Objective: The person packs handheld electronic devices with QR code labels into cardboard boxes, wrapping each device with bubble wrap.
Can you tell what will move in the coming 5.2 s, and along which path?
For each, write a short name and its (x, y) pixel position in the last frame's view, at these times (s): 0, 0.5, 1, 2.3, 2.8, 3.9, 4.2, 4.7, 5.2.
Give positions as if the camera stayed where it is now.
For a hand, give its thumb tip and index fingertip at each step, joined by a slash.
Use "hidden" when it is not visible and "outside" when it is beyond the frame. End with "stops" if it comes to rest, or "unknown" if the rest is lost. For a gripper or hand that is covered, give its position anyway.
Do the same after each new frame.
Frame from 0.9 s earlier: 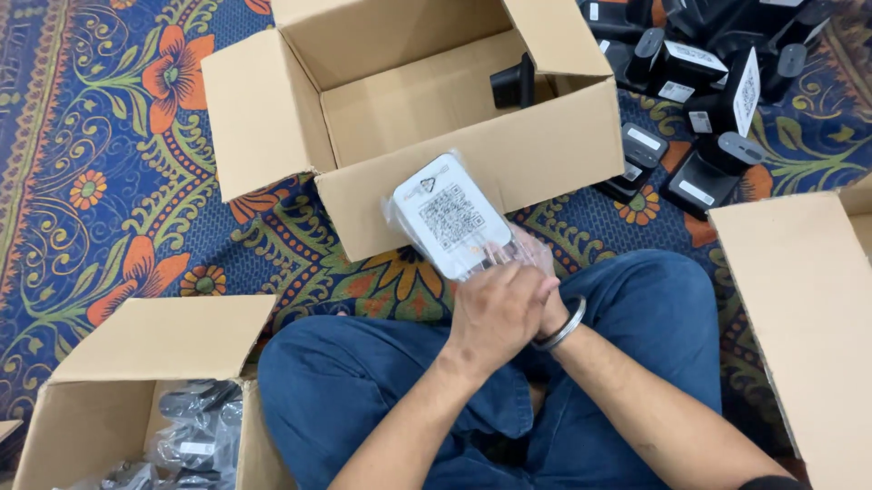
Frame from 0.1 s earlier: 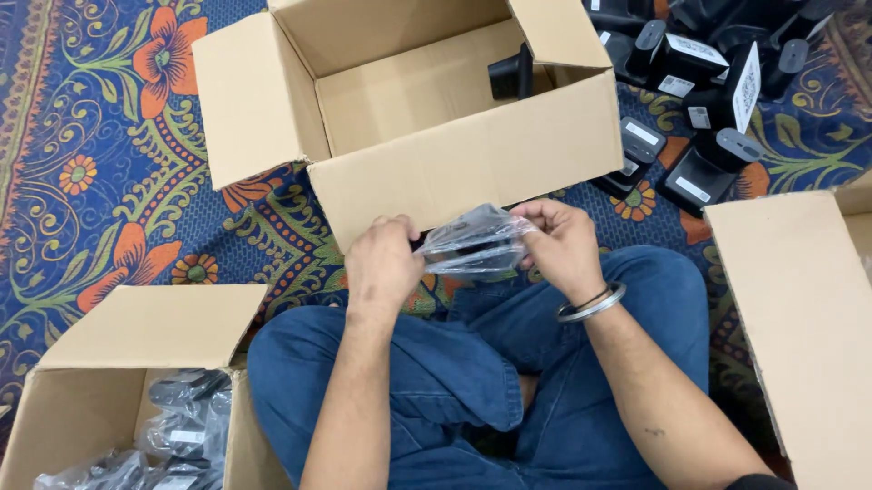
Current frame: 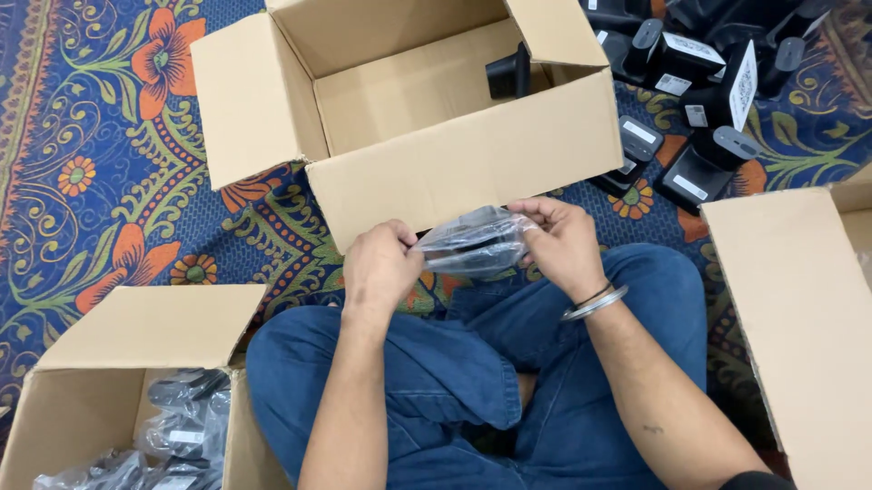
black QR-code device in a clear plastic bag: (471, 244) (491, 263) (505, 275) (368, 301) (74, 465) (85, 430) (86, 426) (38, 442) (121, 447)
left hand: (413, 251)/(405, 240) (425, 277)/(440, 270) (471, 296)/(481, 265) (332, 290)/(330, 284) outside (95, 466)/(70, 477) (130, 456)/(87, 461) (64, 441)/(42, 442) (365, 168)/(372, 191)
right hand: (522, 226)/(509, 214) (543, 253)/(540, 255) (557, 310)/(529, 233) (450, 266)/(419, 253) (96, 448)/(106, 400) (114, 418)/(87, 394) (122, 428)/(77, 395) (66, 454)/(44, 427) (397, 198)/(391, 194)

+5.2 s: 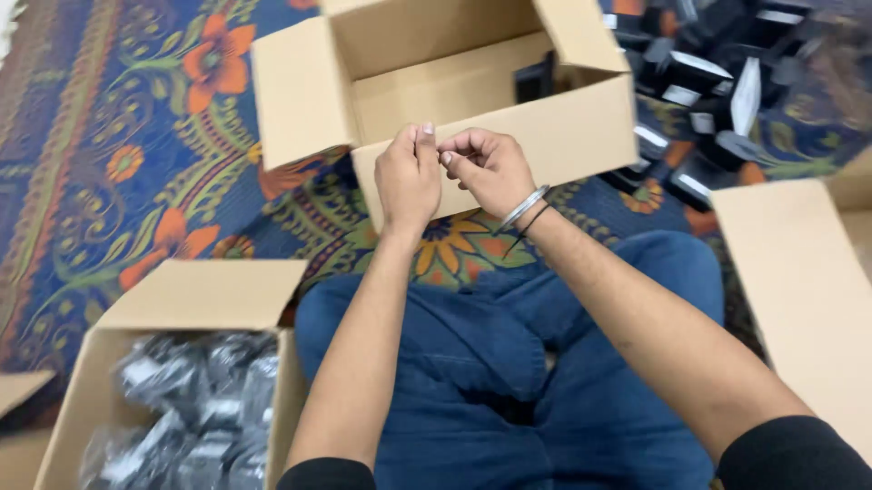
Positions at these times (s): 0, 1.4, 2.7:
empty clear plastic bag: hidden outside (513, 217)
left hand: (427, 123)/(428, 147) outside (463, 218)/(465, 207)
right hand: (448, 155)/(443, 153) (816, 290)/(825, 297) (560, 219)/(568, 198)

